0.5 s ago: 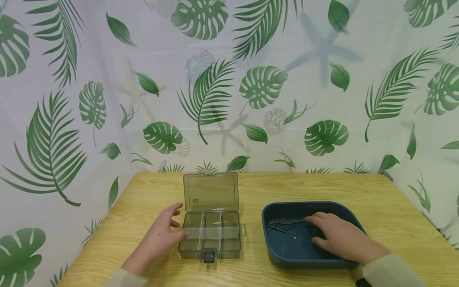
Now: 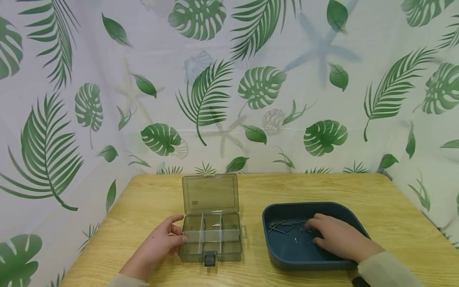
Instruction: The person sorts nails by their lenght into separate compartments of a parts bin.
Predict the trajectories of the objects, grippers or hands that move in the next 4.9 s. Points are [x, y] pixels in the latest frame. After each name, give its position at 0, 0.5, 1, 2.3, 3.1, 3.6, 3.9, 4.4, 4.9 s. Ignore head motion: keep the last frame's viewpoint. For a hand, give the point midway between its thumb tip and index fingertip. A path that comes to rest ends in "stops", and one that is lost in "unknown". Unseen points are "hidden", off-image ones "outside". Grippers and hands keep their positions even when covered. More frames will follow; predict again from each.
dark metal nail: hidden hidden [298, 236] [233, 230] [232, 247] stops
right hand: [308, 230] [314, 230] [299, 226] [238, 224] [246, 220] [276, 213] [289, 216] [297, 224] [302, 230]

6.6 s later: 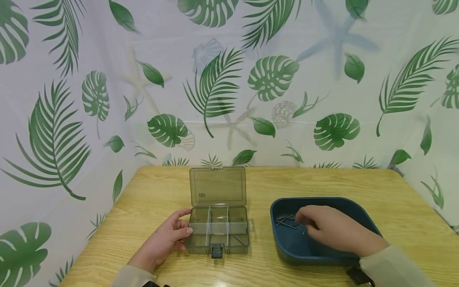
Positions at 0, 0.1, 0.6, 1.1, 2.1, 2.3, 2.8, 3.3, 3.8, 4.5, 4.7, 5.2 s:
dark metal nail: [303, 224] [298, 223] [268, 224] [246, 223] [235, 241] stops
right hand: [300, 217] [297, 216] [272, 217] [252, 217] [255, 216] [261, 215] [285, 211] [305, 215] [303, 218] [308, 224] stops

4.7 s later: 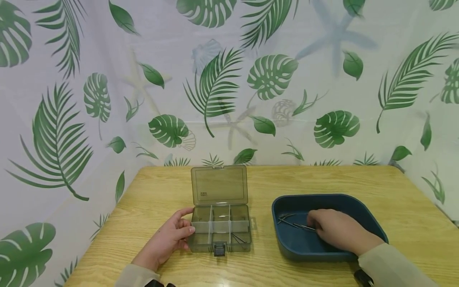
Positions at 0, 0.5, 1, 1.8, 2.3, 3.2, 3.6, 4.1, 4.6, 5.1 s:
dark metal nail: [309, 227] [307, 224] [285, 217] [244, 205] [240, 206] [240, 225] stops
right hand: [310, 221] [310, 219] [287, 211] [253, 202] [246, 201] [266, 207] [286, 209] [307, 217] [318, 223] [316, 223]

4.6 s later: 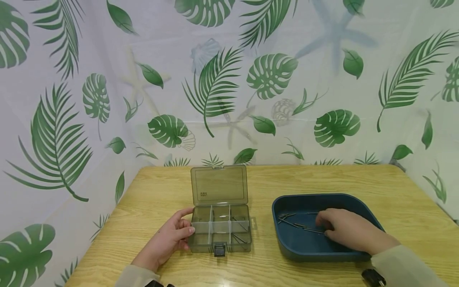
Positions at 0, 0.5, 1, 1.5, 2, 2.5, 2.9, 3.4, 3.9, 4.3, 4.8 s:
dark metal nail: [314, 230] [314, 230] [314, 230] [313, 226] [297, 219] [267, 212] [248, 209] [239, 205] [238, 214] [238, 221] [238, 221]
right hand: [318, 223] [316, 223] [320, 223] [317, 220] [300, 214] [273, 209] [255, 206] [245, 200] [250, 201] [260, 203] [288, 210]

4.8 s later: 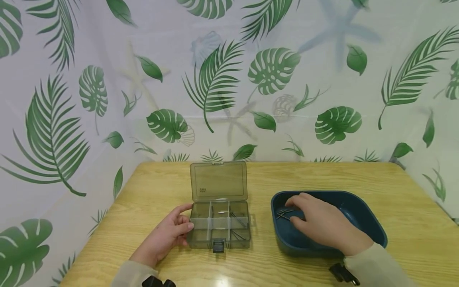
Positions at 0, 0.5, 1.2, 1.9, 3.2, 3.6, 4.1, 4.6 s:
dark metal nail: hidden [308, 222] [309, 223] [312, 220] [261, 209] [249, 204] [240, 199] [240, 205]
right hand: [288, 208] [307, 214] [307, 215] [308, 215] [266, 203] [253, 198] [247, 194] [247, 194]

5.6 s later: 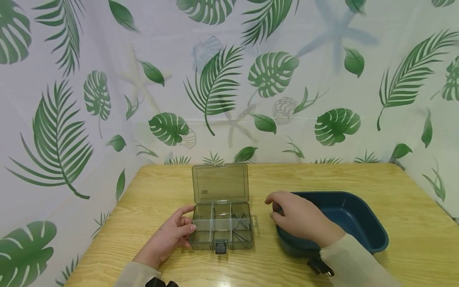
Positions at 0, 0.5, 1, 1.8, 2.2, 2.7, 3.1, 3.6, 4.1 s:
dark metal nail: hidden [289, 220] [289, 220] [290, 229] [292, 228] [293, 229] [295, 226] [289, 209] [267, 205]
right hand: [271, 204] [294, 212] [288, 216] [293, 223] [296, 221] [300, 221] [301, 221] [290, 204] [270, 200]

